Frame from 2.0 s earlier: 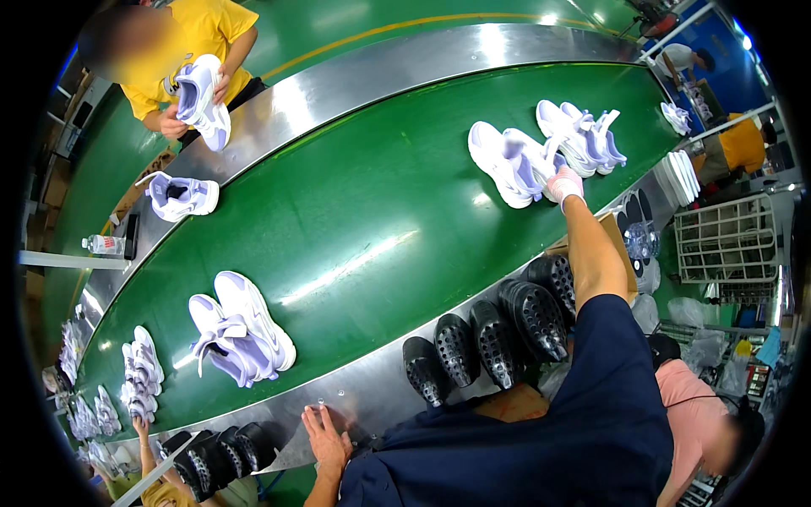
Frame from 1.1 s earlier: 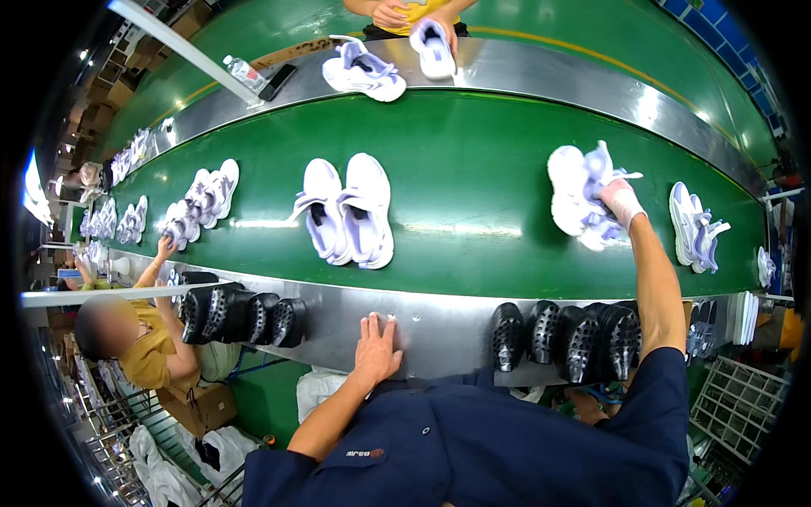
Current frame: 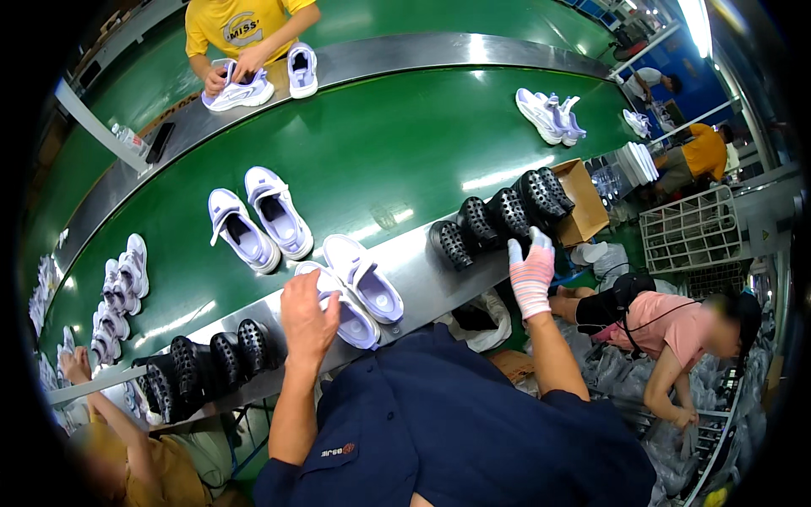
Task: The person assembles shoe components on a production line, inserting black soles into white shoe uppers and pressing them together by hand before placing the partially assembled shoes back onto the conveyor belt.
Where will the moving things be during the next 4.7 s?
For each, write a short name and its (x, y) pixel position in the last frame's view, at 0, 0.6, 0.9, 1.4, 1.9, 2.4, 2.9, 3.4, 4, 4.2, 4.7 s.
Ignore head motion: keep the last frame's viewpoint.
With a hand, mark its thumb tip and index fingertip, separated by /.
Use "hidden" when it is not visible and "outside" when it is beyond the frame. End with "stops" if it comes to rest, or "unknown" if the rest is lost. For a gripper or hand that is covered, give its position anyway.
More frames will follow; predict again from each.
white and lavender sneaker, left foot: (340, 311) (335, 305) (335, 305) (335, 305) (335, 305) (332, 305) (330, 288) stops
white and lavender sneaker, right foot: (364, 279) (366, 279) (365, 279) (380, 264) (385, 265) (388, 266) (378, 270) stops
black perforated shoe insert: (509, 213) (503, 213) (398, 303) (399, 276) (394, 275) (397, 270) hidden hidden hidden hidden hidden
black perforated shoe insert: hidden hidden hidden hidden hidden (188, 365) (188, 365) (185, 352) (352, 333) (354, 333) (366, 335)
left hand: (336, 297)/(317, 273) (354, 283)/(345, 276) (355, 277)/(347, 271) (387, 273)/(388, 267) (393, 291)/(362, 262) (360, 337)/(336, 331) (260, 360)/(250, 357) (202, 387)/(176, 392) (296, 296)/(323, 287) (294, 290)/(322, 300) (308, 288)/(334, 306)
right hand: (512, 242)/(534, 229) (515, 242)/(528, 230) (417, 310)/(432, 306) (402, 290)/(413, 286) (402, 289)/(415, 282) (404, 278)/(413, 272) (419, 283)/(424, 267) (374, 305)/(372, 295) (351, 313)/(338, 321) (369, 309)/(369, 304) (370, 349)/(393, 330)

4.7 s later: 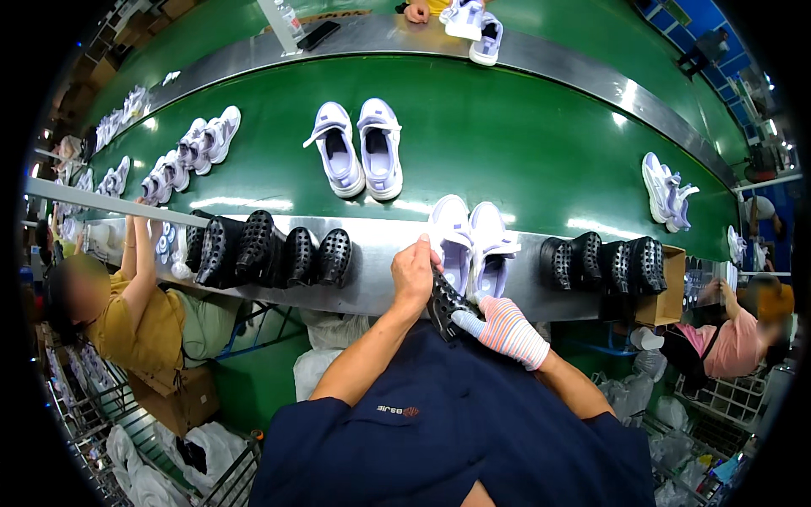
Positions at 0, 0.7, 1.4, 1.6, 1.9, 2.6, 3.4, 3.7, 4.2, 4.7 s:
white and lavender sneaker, left foot: (450, 241) (451, 241) (436, 248) (435, 248) (432, 248) (432, 252) (432, 215) (412, 142) (392, 147) (392, 147)
white and lavender sneaker, right foot: (489, 252) (489, 252) (489, 252) (489, 252) (489, 252) (489, 252) (468, 226) (448, 154) (434, 154) (434, 154)
black perforated shoe insert: hidden hidden hidden hidden hidden (499, 264) (469, 225) (448, 151) stops
black perforated shoe insert: (447, 304) (468, 289) (449, 272) (443, 266) (435, 259) (441, 244) (451, 218) (433, 138) (463, 136) (463, 136)
left hand: (424, 234)/(436, 262) (450, 244)/(438, 229) (439, 250)/(441, 243) (431, 256)/(429, 237) (430, 273)/(410, 233) (429, 311)/(433, 285) (448, 266)/(450, 260) (432, 203)/(439, 174) (442, 301)/(453, 267) (433, 305)/(448, 271)
right hand: (453, 319)/(477, 313) (480, 307)/(498, 307) (450, 266)/(454, 261) (454, 271)/(467, 258) (440, 268)/(453, 262) (514, 286)/(524, 283) (503, 285)/(506, 282) (508, 294)/(509, 294) (495, 297)/(499, 293) (657, 210)/(652, 212)

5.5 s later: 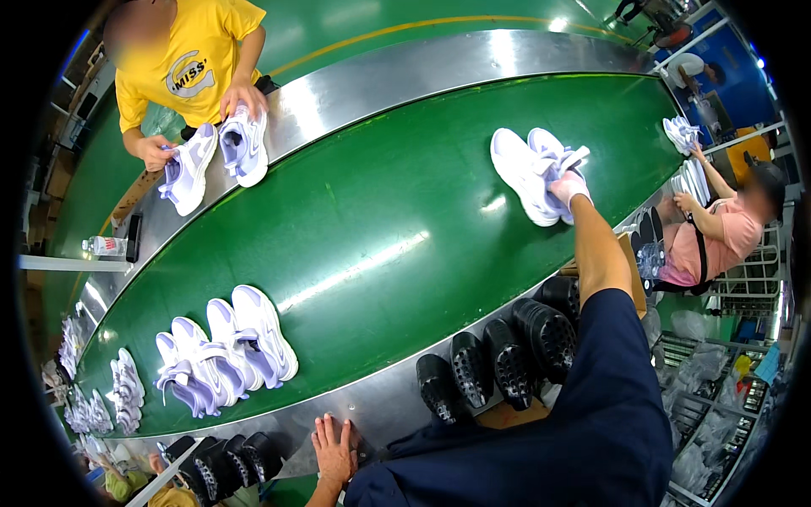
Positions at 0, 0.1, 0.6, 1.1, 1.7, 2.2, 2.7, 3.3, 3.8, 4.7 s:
white and lavender sneaker, left foot: (523, 177) (518, 174) (400, 215) (326, 397) (318, 425) (311, 409) (311, 409) (311, 409) (322, 414) (319, 414)
white and lavender sneaker, right foot: (558, 167) (552, 185) (463, 223) (360, 396) (357, 428) (358, 414) (359, 413) (375, 387) (363, 390) (341, 415)
black perforated shoe insert: hidden hidden hidden (587, 326) (587, 326) (604, 318) (384, 450) (385, 396) (371, 403) hidden
black perforated shoe insert: hidden hidden hidden hidden hidden hidden hidden hidden (184, 478) (182, 457)
left hand: (355, 454)/(347, 422) (355, 453)/(347, 420) (359, 439)/(347, 413) (333, 434)/(296, 405) (319, 458)/(303, 443) (342, 418)/(337, 412) (351, 410)/(346, 405) (378, 413)/(351, 389) (337, 441)/(321, 428) (192, 468)/(189, 470)
right hand: (550, 184)/(560, 177) (552, 186)/(550, 180) (442, 218)/(445, 210) (359, 413)/(365, 406) (598, 324)/(617, 314) (608, 326)/(621, 324) (399, 453)/(417, 443) (390, 401)/(405, 391) (378, 403)/(390, 390) (382, 435)/(385, 425)

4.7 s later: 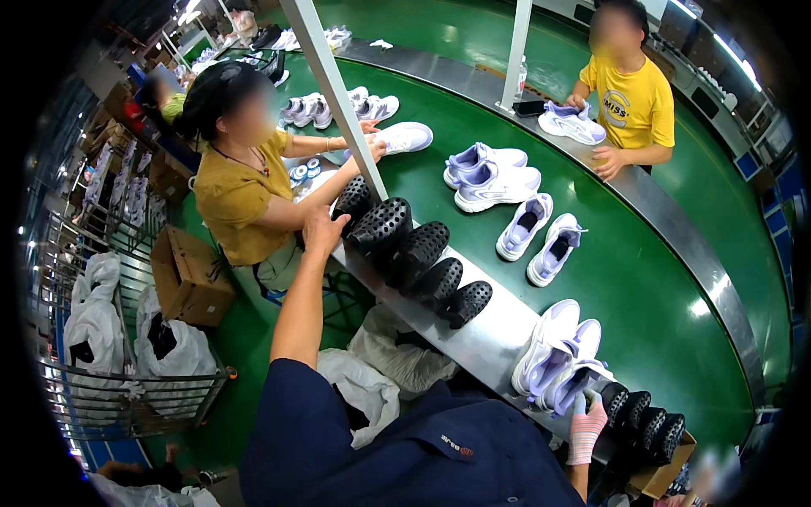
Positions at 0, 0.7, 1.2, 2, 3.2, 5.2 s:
white and lavender sneaker, left foot: (544, 347) (544, 347) (544, 347) (544, 347) (544, 347) (560, 349)
black perforated shoe insert: (352, 202) (401, 256) (528, 362) (522, 372) (526, 376) (555, 403)
left hand: (343, 217)/(328, 211) (392, 304)/(372, 282) (539, 349)/(533, 314) (532, 326)/(530, 329) (533, 326)/(535, 335) (553, 361)/(549, 338)
right hand: (579, 394)/(583, 392) (551, 366)/(554, 353) (547, 378)/(528, 363) (520, 400)/(542, 390) (525, 401)/(542, 409) (554, 414)/(565, 423)

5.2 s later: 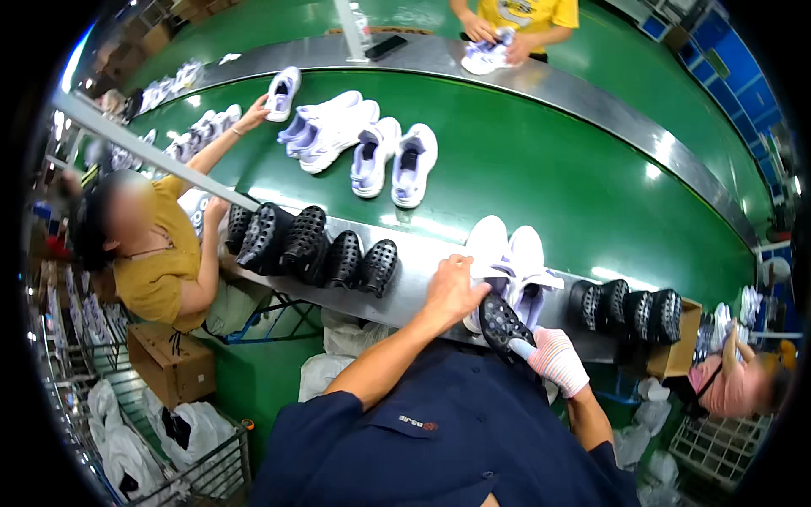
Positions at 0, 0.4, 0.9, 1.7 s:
white and lavender sneaker, left foot: (487, 266) (476, 258) (463, 269) (453, 271)
black perforated shoe insert: (504, 327) (492, 299) (485, 296) (479, 286)
left hand: (481, 282)/(466, 260) (481, 268)/(483, 260) (464, 267)/(468, 263) (470, 279)/(470, 269)
right hand: (505, 340)/(528, 343) (496, 315)/(518, 315) (492, 307)/(514, 308) (469, 295)/(476, 287)

